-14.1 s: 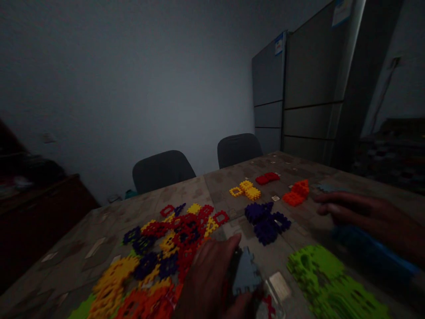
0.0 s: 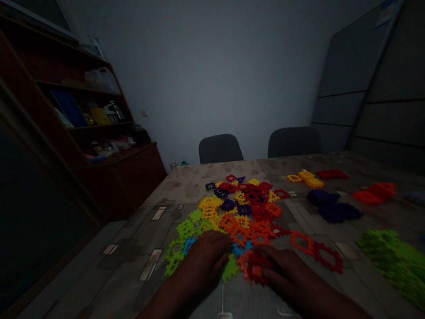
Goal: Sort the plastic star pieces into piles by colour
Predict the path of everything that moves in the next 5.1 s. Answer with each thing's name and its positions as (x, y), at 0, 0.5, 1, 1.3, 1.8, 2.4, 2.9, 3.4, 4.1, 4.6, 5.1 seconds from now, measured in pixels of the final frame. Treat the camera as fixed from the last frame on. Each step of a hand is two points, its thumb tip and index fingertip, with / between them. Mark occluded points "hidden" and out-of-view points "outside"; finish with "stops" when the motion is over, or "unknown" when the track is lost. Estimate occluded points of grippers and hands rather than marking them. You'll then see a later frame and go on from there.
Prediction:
dark red ring piece: (328, 257) (316, 257) (303, 257) (296, 257) (292, 280) (280, 283) (266, 310) (267, 317) (268, 311) (265, 309) (263, 308)
dark red ring piece: (258, 266) (265, 285) (277, 316) (274, 314) (271, 317) (262, 313) hidden hidden hidden hidden hidden
orange ring piece: (301, 242) (301, 242) (293, 238) (285, 234) (293, 239) stops
left hand: (226, 255)/(236, 247) (263, 314)/(270, 272) outside/(276, 305) outside/(265, 306) outside/(273, 314) (252, 311)/(251, 287) (230, 273)/(240, 268) unknown
right hand: (260, 267)/(252, 263) (309, 248)/(298, 220) unknown

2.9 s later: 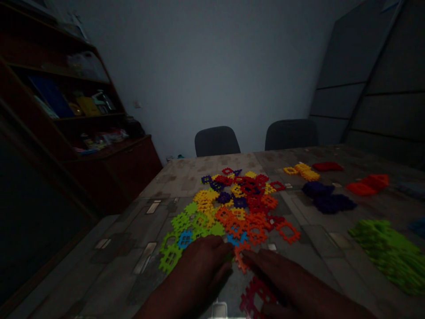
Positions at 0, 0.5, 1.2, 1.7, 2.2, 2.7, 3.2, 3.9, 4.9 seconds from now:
dark red ring piece: (259, 299) (261, 306) (262, 299) (259, 297) (257, 295) hidden hidden (246, 284) hidden
dark red ring piece: hidden hidden hidden hidden hidden hidden (256, 203) (282, 272) (262, 279)
right hand: outside/(243, 256) outside/(249, 289) (282, 254)/(269, 239) (275, 234)/(266, 216) (276, 230)/(267, 217) (270, 228)/(259, 214) (250, 205)/(253, 207) (276, 244)/(269, 242) (262, 296)/(250, 257)

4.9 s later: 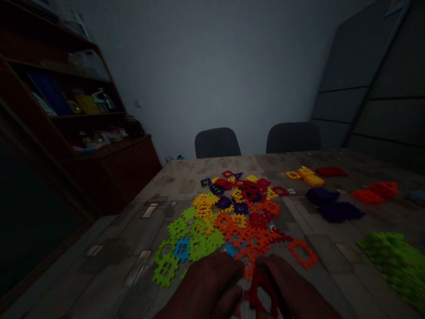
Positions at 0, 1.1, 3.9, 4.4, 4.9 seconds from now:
dark red ring piece: (264, 294) (249, 297) stops
left hand: (235, 290)/(246, 279) (226, 286)/(240, 282) unknown
right hand: (264, 314)/(251, 268) (245, 311)/(233, 273) (307, 236)/(292, 233) (282, 213)/(275, 217) (251, 212)/(250, 212)

